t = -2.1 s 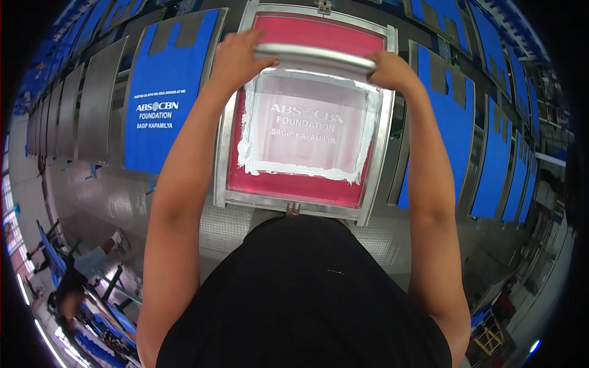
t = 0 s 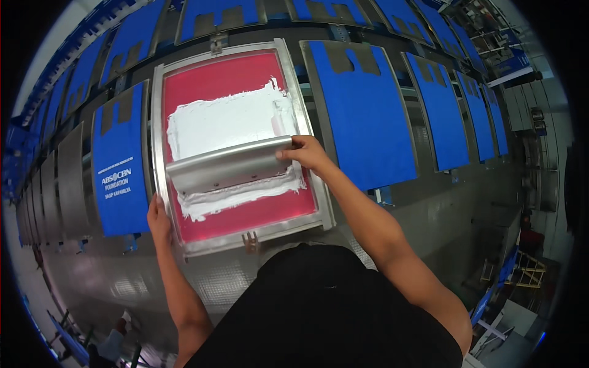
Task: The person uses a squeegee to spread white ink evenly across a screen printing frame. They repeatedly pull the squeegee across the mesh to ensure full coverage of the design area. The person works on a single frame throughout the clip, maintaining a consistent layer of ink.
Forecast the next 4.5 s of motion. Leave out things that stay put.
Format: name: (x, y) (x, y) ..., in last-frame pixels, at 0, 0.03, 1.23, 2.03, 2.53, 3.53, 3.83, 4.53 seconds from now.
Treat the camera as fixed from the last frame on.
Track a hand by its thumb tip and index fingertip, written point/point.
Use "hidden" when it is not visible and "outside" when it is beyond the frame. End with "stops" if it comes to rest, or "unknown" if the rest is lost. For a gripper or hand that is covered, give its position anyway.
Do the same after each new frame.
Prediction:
metal-handled squeegee: (230, 164) (231, 165) (375, 132) (393, 162) (375, 122) (390, 173) (388, 174) (391, 166)
aluminum screen printing frame with red mesh: (237, 147) (237, 148) (374, 129) (367, 116) stops
left hand: (161, 193)/(160, 188) (163, 196)/(162, 191) (313, 149)/(304, 145) (364, 167)/(366, 159) (345, 132)/(349, 115) (360, 186)/(363, 171) (358, 189)/(360, 177) (359, 173)/(363, 162)
right hand: (281, 153)/(287, 146) (287, 154)/(291, 147) (413, 133)/(410, 125) (420, 164)/(414, 154) (404, 129)/(399, 120) (421, 174)/(414, 162) (420, 175)/(412, 165) (421, 165)/(411, 154)

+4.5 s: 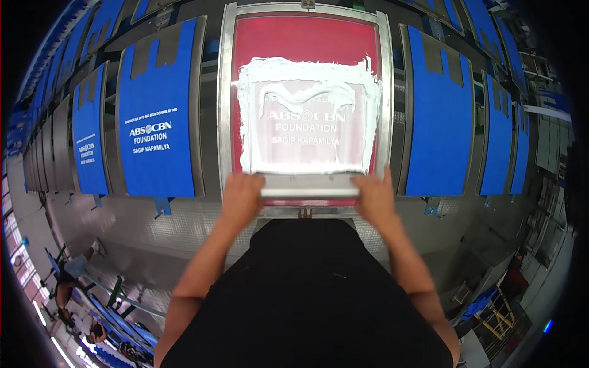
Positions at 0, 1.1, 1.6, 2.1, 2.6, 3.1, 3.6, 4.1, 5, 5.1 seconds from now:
metal-handled squeegee: (308, 186) (310, 142) (310, 85) (306, 94) (299, 56) (290, 63) (301, 187) (310, 138) (442, 211) (437, 197)
aluminum screen printing frame with red mesh: (306, 109) (306, 109) (306, 109) (306, 109) (303, 109) (305, 115) (304, 106) (305, 118) (440, 170) (433, 156)
left hand: (259, 187)/(263, 176) (258, 147)/(258, 132) (269, 98)/(260, 85) (264, 106)/(259, 93) (300, 228)/(289, 233) (312, 227)/(312, 235) (309, 216)/(306, 226) (229, 171)/(224, 166) (362, 185)/(355, 162) (347, 179)/(338, 158)
right hand: (364, 191)/(353, 174) (370, 156)/(359, 140) (369, 101)/(359, 88) (361, 110)/(352, 96) (362, 67)/(352, 52) (341, 74)/(327, 58) (339, 194)/(332, 177) (363, 147)/(364, 134) (469, 252)/(477, 239) (464, 236)/(471, 222)

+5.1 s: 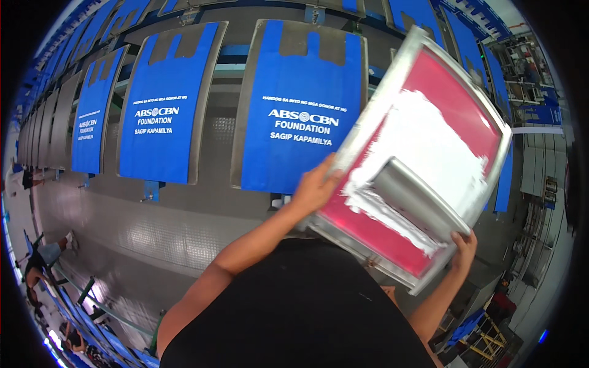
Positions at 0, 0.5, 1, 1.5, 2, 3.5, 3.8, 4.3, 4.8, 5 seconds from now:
metal-handled squeegee: (423, 201) (313, 150) (307, 137) (306, 151) (312, 109) (301, 184) (308, 89) (304, 125) (302, 179) (305, 106)
aluminum screen printing frame with red mesh: (419, 161) (307, 125) (303, 127) (304, 120) stops
left hand: (339, 172)/(331, 155) (223, 166)/(220, 159) (219, 148)/(219, 143) (233, 157)/(217, 141) (263, 107)/(266, 97) (254, 181)/(262, 171) (271, 96)/(267, 84) (262, 126)/(264, 117) (256, 175)/(261, 166) (268, 107)/(266, 98)
right hand: (453, 234)/(458, 223) (365, 155)/(366, 146) (357, 144)/(359, 135) (357, 159)/(360, 148) (365, 126)/(357, 113) (351, 191)/(342, 177) (354, 110)/(346, 100) (351, 138)/(343, 126) (349, 189)/(341, 174) (353, 124)/(344, 110)

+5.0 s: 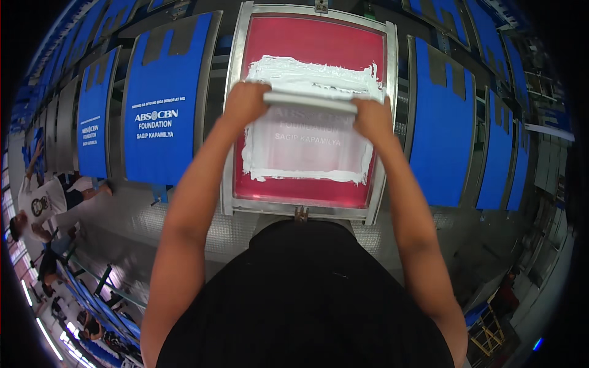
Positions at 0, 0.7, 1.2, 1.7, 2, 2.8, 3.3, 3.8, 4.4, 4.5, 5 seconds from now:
metal-handled squeegee: (310, 102) (306, 60) (301, 106) (309, 170) (309, 147) (438, 174) (437, 160) (438, 167) (455, 156) (454, 135) (440, 203)
aluminum screen printing frame with red mesh: (311, 112) (310, 111) (310, 111) (311, 110) (312, 113) (430, 141) (428, 146) (429, 143) (437, 141) stops
left hand: (270, 105)/(267, 96) (304, 222)/(301, 229) (308, 225)/(307, 235) (305, 215)/(300, 222) (229, 172)/(224, 168) (380, 173)/(368, 162) (386, 161)/(373, 152) (386, 164)/(371, 152) (431, 154)/(434, 144) (428, 138)/(434, 125) (416, 208)/(421, 198)
right hand: (363, 121)/(354, 105) (362, 71)/(349, 57) (351, 127)/(335, 109) (357, 181)/(360, 163) (357, 161)/(360, 151) (468, 187)/(468, 179) (467, 174)/(466, 164) (467, 178)/(467, 169) (473, 167)/(472, 159) (473, 149)/(472, 141) (460, 209)/(459, 199)

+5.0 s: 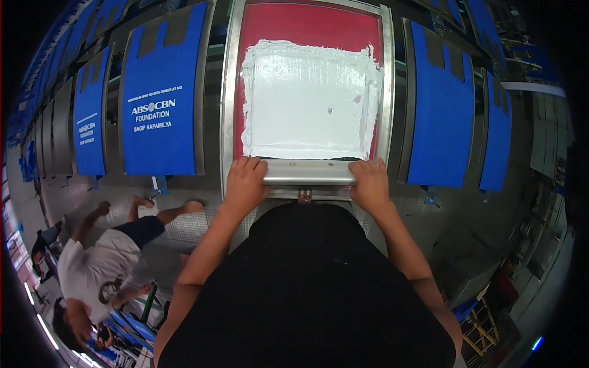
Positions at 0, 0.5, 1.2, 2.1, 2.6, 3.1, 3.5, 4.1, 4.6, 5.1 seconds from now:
metal-handled squeegee: (308, 172) (311, 99) (314, 72) (307, 29) (305, 40) (302, 41) (302, 39) (304, 33) (309, 175) (324, 107)
left hand: (261, 180)/(263, 166) (265, 104)/(264, 97) (269, 87)/(265, 79) (262, 67)/(246, 52) (308, 207)/(308, 212) (310, 204)/(309, 213) (311, 205)/(310, 214) (312, 216)/(312, 224) (311, 211)/(310, 222) (310, 203)/(308, 213)
right hand: (361, 182)/(354, 167) (362, 112)/(354, 98) (367, 95)/(357, 82) (374, 48)/(364, 32) (350, 48)/(339, 34) (346, 48)/(330, 35) (348, 46)/(332, 34) (349, 44)/(332, 30) (345, 182)/(331, 163) (362, 121)/(349, 105)

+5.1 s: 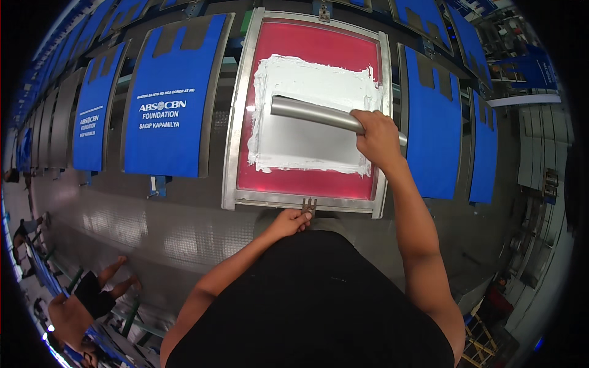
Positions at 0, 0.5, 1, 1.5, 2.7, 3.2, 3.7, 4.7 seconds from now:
metal-handled squeegee: (331, 117) (318, 97) (315, 138) (313, 181) (315, 174) (317, 137) (320, 77) (311, 55)
left hand: (310, 214)/(307, 225) (306, 183)/(294, 175) (270, 150)/(276, 132) (268, 181)/(274, 168) (266, 170)/(275, 158) (270, 140)/(271, 128) (285, 82)/(280, 69) (313, 218)/(311, 230)
right hand: (365, 130)/(354, 115) (342, 106)/(333, 92) (361, 154)/(355, 142) (358, 192)/(351, 176) (361, 180)/(352, 165) (368, 149)/(359, 139) (365, 95)/(355, 82) (352, 64)/(340, 51)

